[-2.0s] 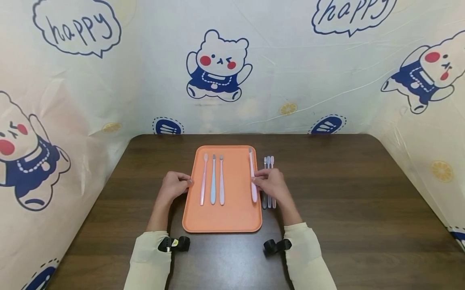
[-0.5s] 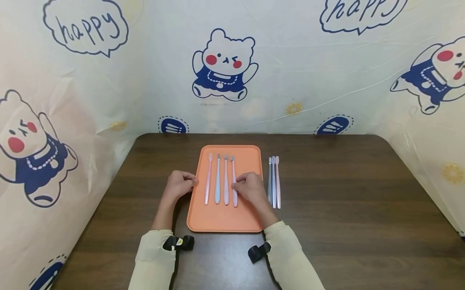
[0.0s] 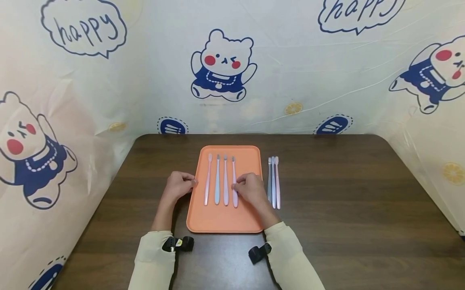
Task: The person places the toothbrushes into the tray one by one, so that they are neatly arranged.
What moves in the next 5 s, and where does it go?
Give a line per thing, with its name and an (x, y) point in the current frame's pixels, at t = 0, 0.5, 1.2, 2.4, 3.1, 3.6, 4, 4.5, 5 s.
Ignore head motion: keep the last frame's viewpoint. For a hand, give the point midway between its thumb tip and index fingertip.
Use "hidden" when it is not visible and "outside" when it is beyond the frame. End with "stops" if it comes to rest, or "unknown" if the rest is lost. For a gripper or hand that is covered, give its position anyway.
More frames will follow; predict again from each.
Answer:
right hand: (227, 185) (235, 182) (262, 176) (273, 185) (273, 187) (273, 188) (274, 187) (272, 183) (268, 178)

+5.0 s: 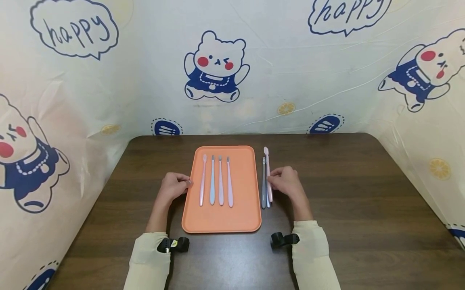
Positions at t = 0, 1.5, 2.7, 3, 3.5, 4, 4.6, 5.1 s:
slim pink toothbrush: (268, 175) (240, 182) stops
right hand: (262, 177) (233, 184) (230, 185) (233, 182) (241, 179) (249, 177) (255, 179) (261, 181)

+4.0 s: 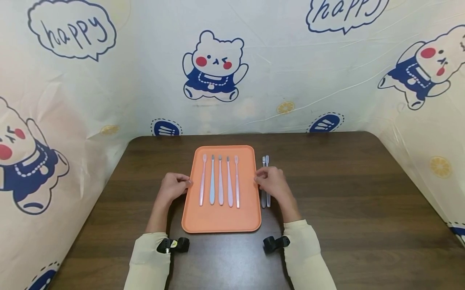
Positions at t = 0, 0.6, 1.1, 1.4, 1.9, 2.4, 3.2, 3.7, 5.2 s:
slim lavender-blue toothbrush: (267, 181) (267, 181) (267, 181) (268, 181) (268, 181) (270, 181) (270, 177) (263, 175) (246, 181)
right hand: (249, 177) (254, 178) (261, 181) (262, 182) (262, 184) (263, 185) (264, 181) (257, 178) (239, 183)

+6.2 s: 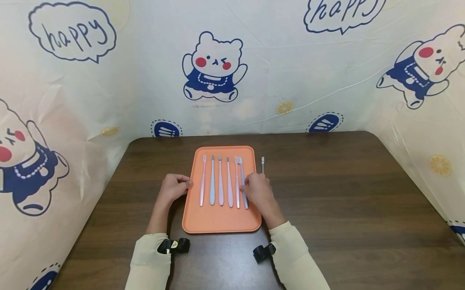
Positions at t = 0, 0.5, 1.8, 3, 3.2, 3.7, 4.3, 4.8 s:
dark gray toothbrush: (263, 169) (263, 169) (263, 169) (263, 179) (263, 178) (264, 177) (260, 173) (253, 175)
right hand: (236, 187) (237, 188) (258, 180) (259, 189) (259, 189) (260, 187) (255, 180) (249, 182)

